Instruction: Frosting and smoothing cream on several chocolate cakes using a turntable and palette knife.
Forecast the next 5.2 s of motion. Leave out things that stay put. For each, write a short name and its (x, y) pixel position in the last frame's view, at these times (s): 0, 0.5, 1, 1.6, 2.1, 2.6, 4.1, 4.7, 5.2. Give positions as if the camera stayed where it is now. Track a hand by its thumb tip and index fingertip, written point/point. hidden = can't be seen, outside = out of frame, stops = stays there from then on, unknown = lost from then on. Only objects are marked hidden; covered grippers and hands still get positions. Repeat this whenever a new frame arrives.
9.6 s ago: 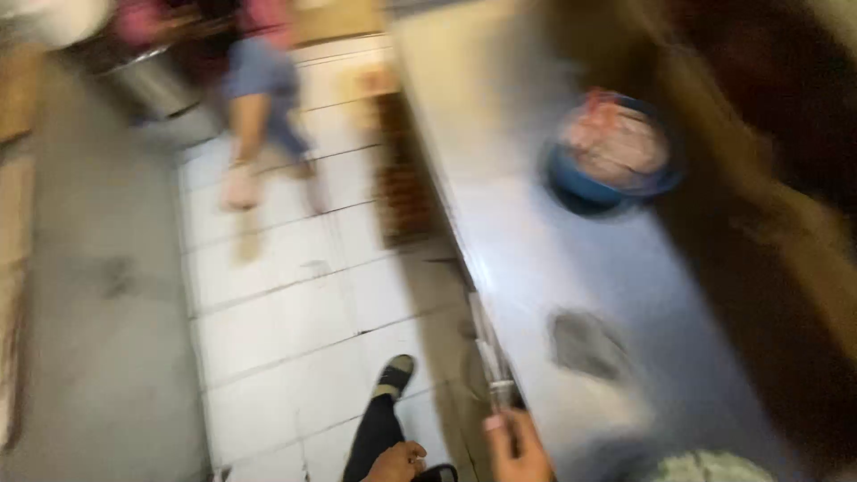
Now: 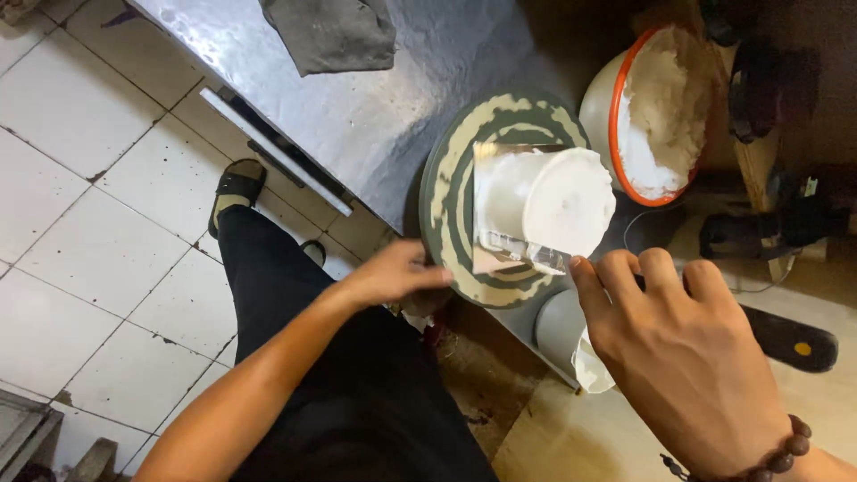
palette knife with dark handle: hidden hidden hidden (575, 464) (512, 407) (525, 346) (478, 325) (452, 321) (446, 321)
worn green cake turntable: (509, 201) (509, 203) (528, 217) (528, 217) (528, 217) (522, 210) (521, 203) stops
white frosted cake on square foil board: (552, 204) (553, 210) (569, 223) (569, 223) (569, 223) (559, 214) (559, 212) (564, 206) (561, 204)
left hand: (447, 269)/(447, 252) (411, 231)/(425, 220) (418, 314)/(429, 289) (531, 396)/(542, 371) (454, 367)/(459, 346) (392, 179)/(395, 172) (399, 179)/(398, 168) (406, 208)/(403, 208) (407, 198)/(403, 202)

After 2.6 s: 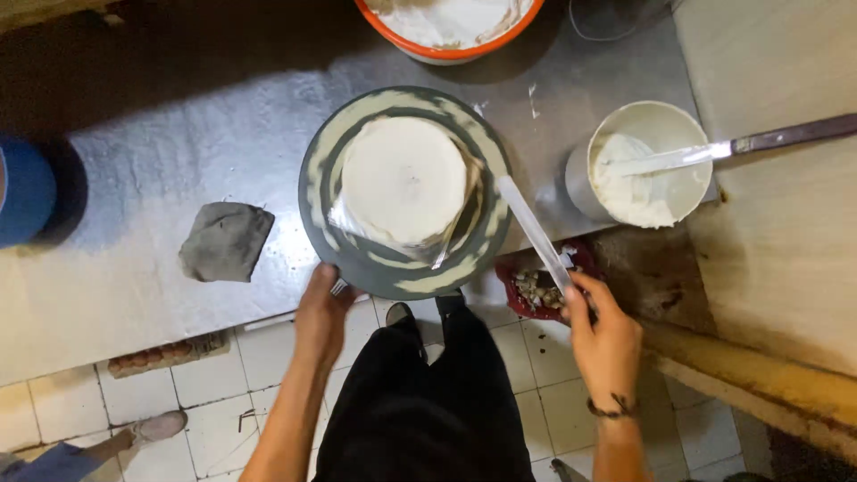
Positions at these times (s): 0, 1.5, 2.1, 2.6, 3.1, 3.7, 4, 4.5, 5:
palette knife with dark handle: (546, 250) (503, 270) (479, 289) (473, 295) (466, 297) (458, 298) (457, 297) (632, 292) (646, 293)
left hand: (333, 268)/(345, 251) (338, 262)/(343, 248) (360, 270)/(371, 264) (353, 265)/(366, 262) (359, 266)/(372, 261) (392, 288)/(404, 287) (369, 277)/(372, 262) (367, 288)/(381, 277) (367, 283)/(382, 279)
right hand: (570, 293)/(572, 278) (521, 300)/(526, 283) (500, 324)/(505, 307) (492, 329)/(497, 311) (486, 332)/(491, 314) (481, 335)/(486, 316) (481, 336)/(486, 317) (604, 349)/(629, 317) (631, 345)/(649, 315)

